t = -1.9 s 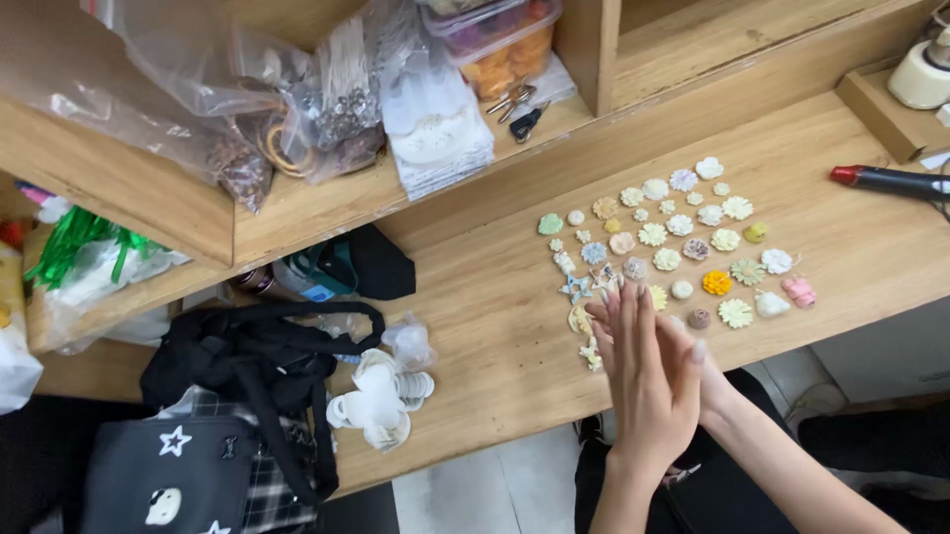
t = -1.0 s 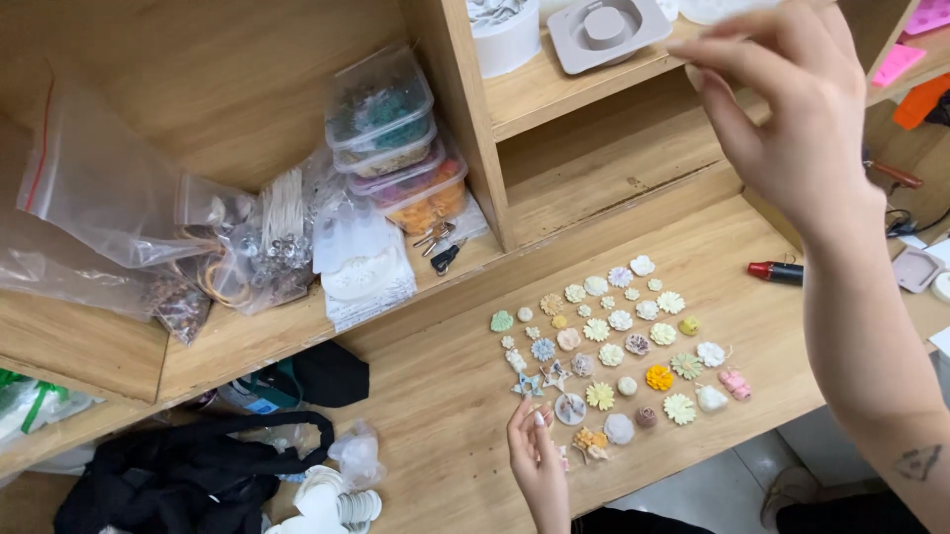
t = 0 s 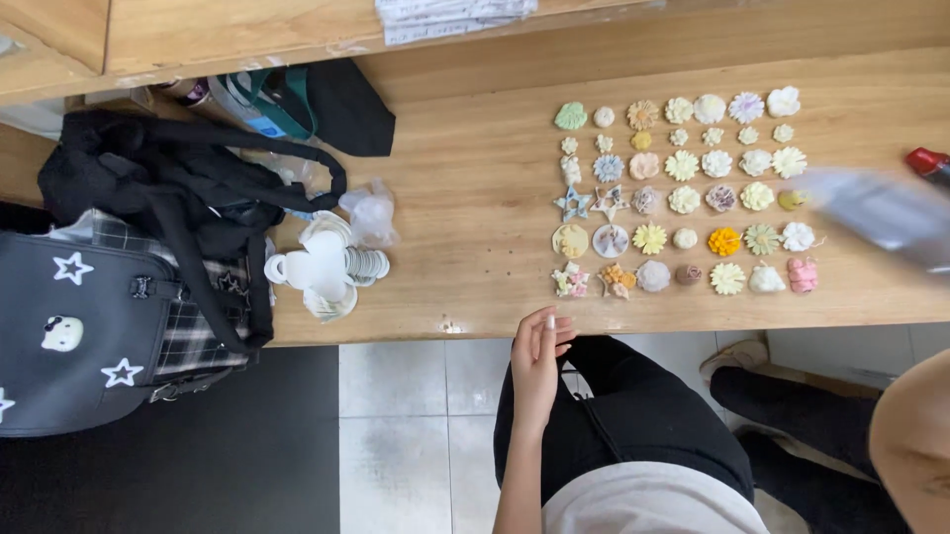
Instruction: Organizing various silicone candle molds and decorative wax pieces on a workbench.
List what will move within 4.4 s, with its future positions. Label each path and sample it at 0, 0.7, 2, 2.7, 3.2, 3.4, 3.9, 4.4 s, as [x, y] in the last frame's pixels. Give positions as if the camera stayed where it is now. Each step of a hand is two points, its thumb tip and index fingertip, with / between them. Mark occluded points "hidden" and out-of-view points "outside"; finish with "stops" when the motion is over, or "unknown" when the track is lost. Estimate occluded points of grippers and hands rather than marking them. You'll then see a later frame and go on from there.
translucent disposable glove: [370, 215] [370, 215] [549, 267] [578, 306] [535, 312] [545, 311] [651, 259] [631, 297]
translucent disposable glove: hidden hidden hidden hidden hidden hidden [437, 294] [414, 212]
left hand: [548, 323]/[553, 310] [497, 340]/[498, 334] [508, 304]/[507, 300] [537, 323]/[538, 285] [545, 323]/[521, 301] [558, 326]/[534, 312] [461, 284]/[427, 275] [588, 298]/[586, 273]

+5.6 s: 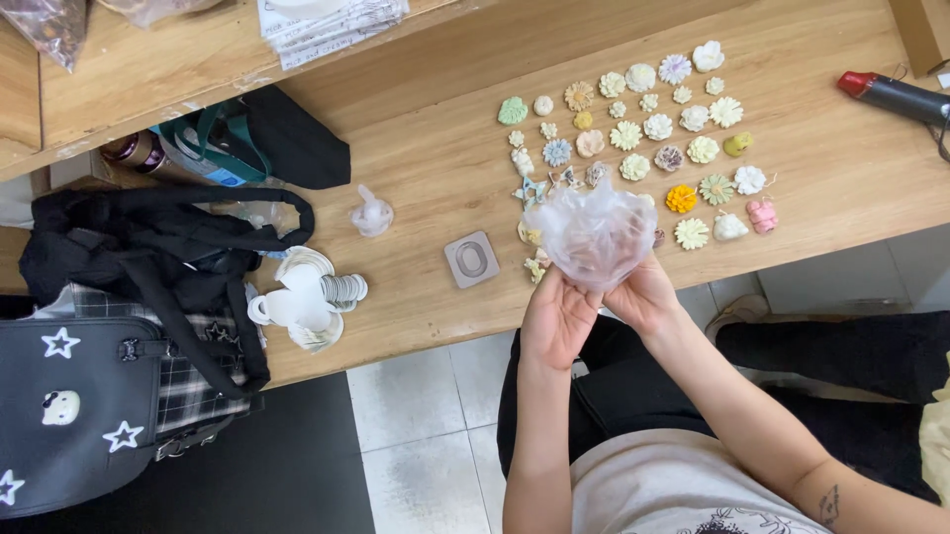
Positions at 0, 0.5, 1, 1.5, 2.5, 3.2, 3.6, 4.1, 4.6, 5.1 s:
translucent disposable glove: [594, 234] [620, 198] [636, 187] [667, 195] [642, 200] [627, 214] [634, 216] [631, 225] [622, 222] [643, 238]
left hand: [552, 254]/[577, 238] [582, 257]/[593, 245] [612, 273]/[626, 263] [654, 297]/[612, 277] [669, 313]/[673, 306] [662, 302]/[659, 296] [667, 298]/[659, 298] [667, 299]/[660, 302] [674, 301]/[664, 298] [694, 335]/[679, 326]
right hand: [628, 226]/[593, 214] [642, 212]/[616, 188] [606, 221]/[628, 168] [667, 173]/[635, 140] [586, 214]/[603, 141] [620, 167]/[596, 125] [637, 174]/[600, 130] [633, 167]/[576, 154] [599, 189]/[575, 158] [598, 198]/[575, 143]

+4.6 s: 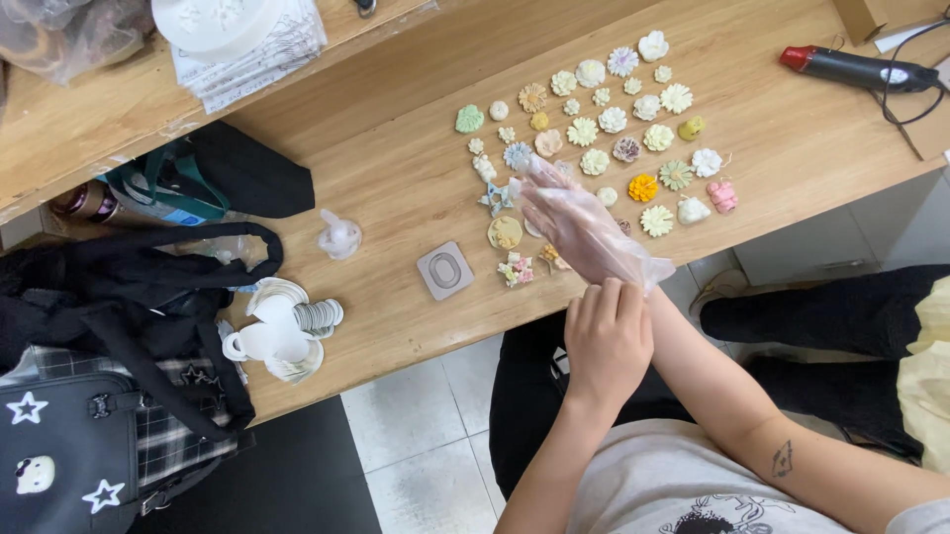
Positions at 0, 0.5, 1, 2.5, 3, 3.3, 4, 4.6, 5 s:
translucent disposable glove: [586, 227] [606, 243] [612, 268] [611, 239] [601, 234] [600, 238] [615, 243] [611, 240] [584, 241]
left hand: [645, 301]/[635, 299] [667, 334]/[652, 327] [569, 307]/[557, 298] [651, 337]/[587, 306] [614, 318]/[615, 309] [630, 328]/[629, 318] [642, 331]/[642, 329] [635, 339]/[635, 332] [647, 331]/[621, 323]
right hand: [560, 196]/[535, 166] [554, 209]/[528, 153] [551, 303]/[527, 180] [533, 232]/[573, 128] [551, 225]/[547, 146] [541, 218]/[544, 152] [579, 186]/[578, 143] [579, 178]/[561, 145] [636, 163]/[538, 143]

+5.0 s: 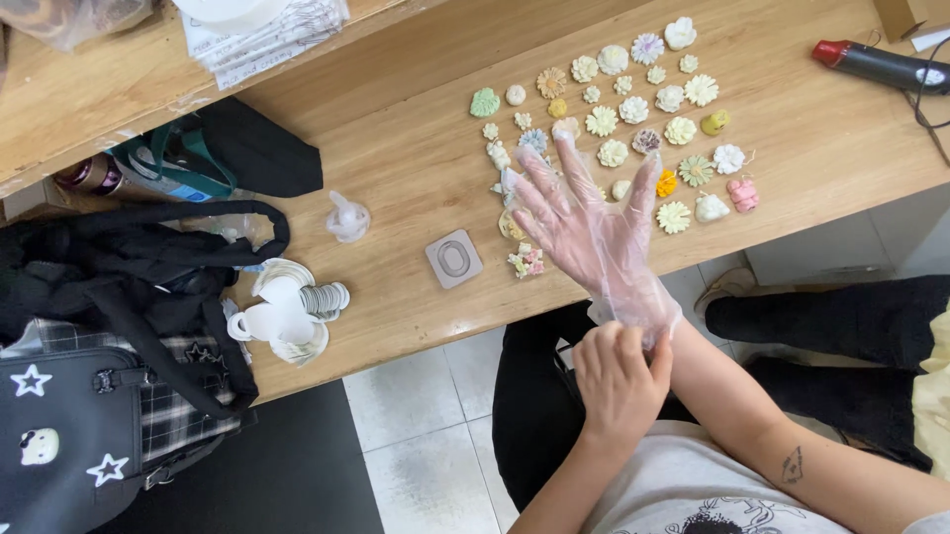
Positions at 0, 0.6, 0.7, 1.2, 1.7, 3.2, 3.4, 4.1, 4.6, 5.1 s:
translucent disposable glove: [601, 237] [584, 247] [589, 248] [586, 251] [581, 253] [624, 236] [623, 237] [633, 251] [634, 274] hidden
left hand: [662, 332]/[636, 324] [616, 336]/[606, 328] [620, 338]/[611, 336] [638, 340]/[630, 345] [605, 308]/[600, 313] [666, 341]/[656, 350] [667, 343]/[658, 352] [679, 363]/[670, 374] [658, 380]/[637, 386] [402, 259]/[372, 262]
right hand: [661, 159]/[559, 134] [626, 166]/[539, 149] [623, 164]/[534, 148] [605, 171]/[525, 164] [573, 193]/[513, 211] [674, 155]/[593, 135] [672, 154]/[589, 133] [695, 155]/[587, 128] [685, 168]/[583, 133] [669, 199]/[623, 183]

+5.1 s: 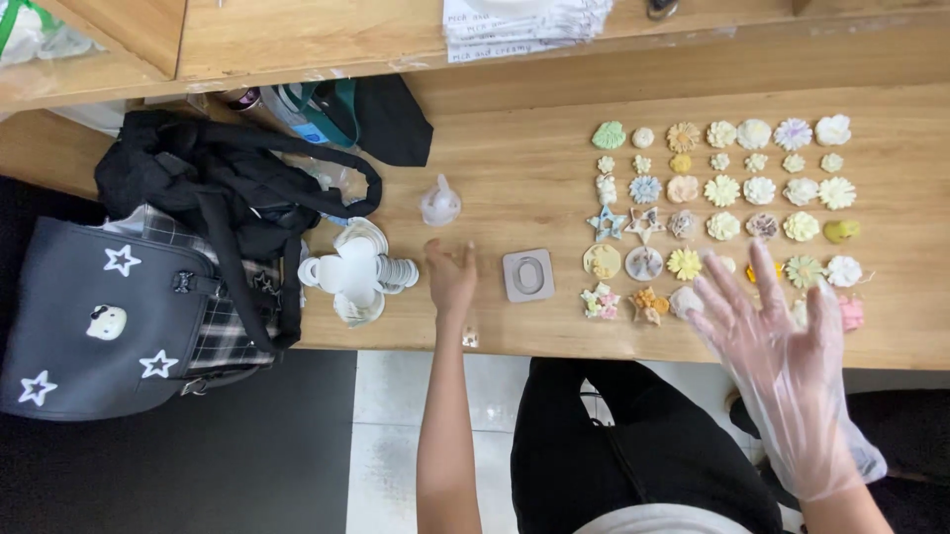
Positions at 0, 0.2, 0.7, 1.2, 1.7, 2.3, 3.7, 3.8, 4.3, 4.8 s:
translucent disposable glove: [439, 203] [439, 203] [535, 240] [577, 306] [500, 287] [594, 338] [592, 330] [589, 326] [572, 317] [569, 324]
left hand: [470, 246]/[439, 240] [441, 209]/[410, 218] [512, 251]/[508, 252] [537, 295]/[564, 281] [466, 313]/[486, 268] [523, 316]/[537, 284] [570, 315]/[554, 281] [567, 314]/[555, 279] [541, 305]/[555, 266] [541, 312]/[560, 279]
right hand: [821, 278]/[752, 243] [723, 292]/[692, 261] [584, 278]/[600, 239] [622, 297]/[595, 280] [604, 298]/[599, 306] [692, 260]/[691, 255] [674, 272]/[683, 263] [662, 272]/[670, 265] [614, 294]/[614, 288] [614, 292]/[616, 285]

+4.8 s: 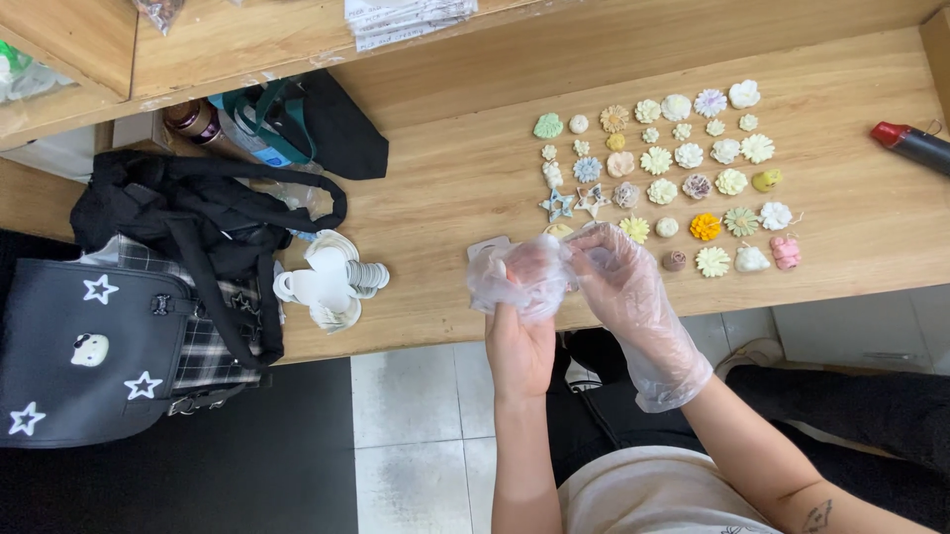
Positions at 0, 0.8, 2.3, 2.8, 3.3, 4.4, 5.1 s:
translucent disposable glove: [520, 276] [511, 279] [508, 270] [527, 261] [535, 260] [540, 273] [549, 271]
left hand: [502, 279]/[518, 250] [541, 276]/[515, 252] [510, 267]/[490, 241] [553, 270]/[513, 228] [546, 265]/[535, 249] [543, 278]/[523, 245] [555, 278]/[546, 246]
right hand: [567, 256]/[569, 250] [570, 286]/[558, 259] [584, 253]/[589, 188] [583, 266]/[573, 225] [596, 250]/[598, 246] [601, 241]/[601, 250] [581, 250]/[574, 252]

